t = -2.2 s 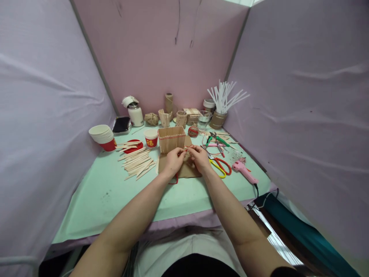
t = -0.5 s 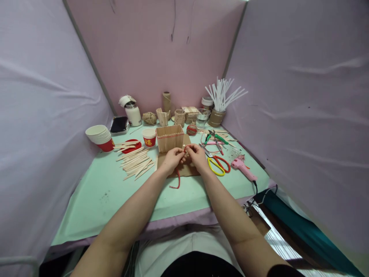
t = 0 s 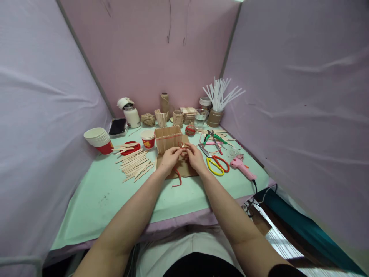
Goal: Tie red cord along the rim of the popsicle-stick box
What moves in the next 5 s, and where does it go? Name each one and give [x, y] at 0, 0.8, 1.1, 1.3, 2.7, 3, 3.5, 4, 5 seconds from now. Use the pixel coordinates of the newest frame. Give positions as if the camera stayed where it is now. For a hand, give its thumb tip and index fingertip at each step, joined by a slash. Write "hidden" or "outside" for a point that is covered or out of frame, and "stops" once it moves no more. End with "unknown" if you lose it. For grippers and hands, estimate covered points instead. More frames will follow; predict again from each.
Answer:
right hand: [186, 149]/[184, 143] [201, 146]/[203, 139] [188, 150]/[184, 146] [187, 150]/[183, 153] [186, 151]/[184, 148] [188, 150]/[187, 152] stops

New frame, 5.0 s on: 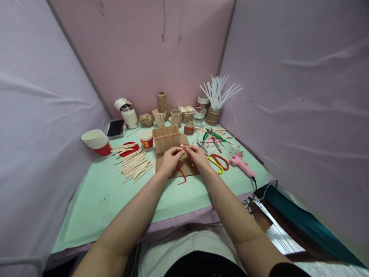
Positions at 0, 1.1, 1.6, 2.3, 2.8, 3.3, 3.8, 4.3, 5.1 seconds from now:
left hand: [184, 151]/[184, 151] [182, 152]/[182, 153] [183, 150]/[182, 151] [183, 150]/[183, 151] [184, 154]/[185, 154] [183, 153]/[184, 153] [187, 156]/[186, 160] [188, 153]/[188, 156] [185, 151]/[186, 154]

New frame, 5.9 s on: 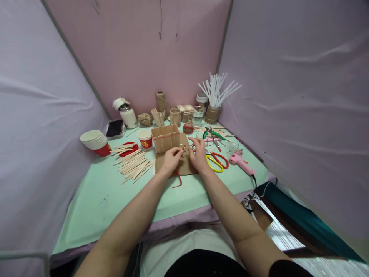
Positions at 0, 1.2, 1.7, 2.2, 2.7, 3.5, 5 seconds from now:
right hand: [190, 148]/[188, 139] [186, 147]/[185, 149] stops

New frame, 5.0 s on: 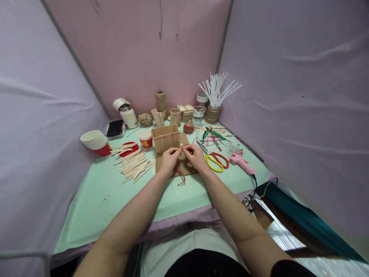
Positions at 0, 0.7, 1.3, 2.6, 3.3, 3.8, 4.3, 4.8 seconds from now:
left hand: [181, 150]/[182, 151] [184, 150]/[183, 151] [184, 150]/[184, 151] [187, 152]/[187, 155] [189, 153]/[187, 157] [181, 150]/[184, 149] stops
right hand: [184, 149]/[183, 151] [185, 149]/[184, 150] [184, 149]/[184, 150] [189, 144]/[188, 146] [189, 146]/[191, 151] [186, 145]/[184, 148] [187, 146]/[183, 150] [184, 148]/[183, 151]

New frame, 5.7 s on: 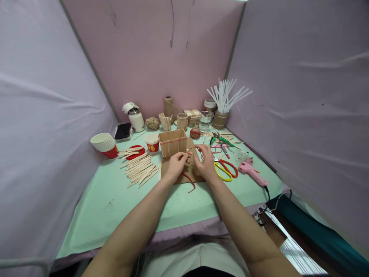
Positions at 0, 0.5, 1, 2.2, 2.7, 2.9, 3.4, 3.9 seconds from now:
right hand: [196, 155]/[195, 146] [193, 155]/[191, 154] stops

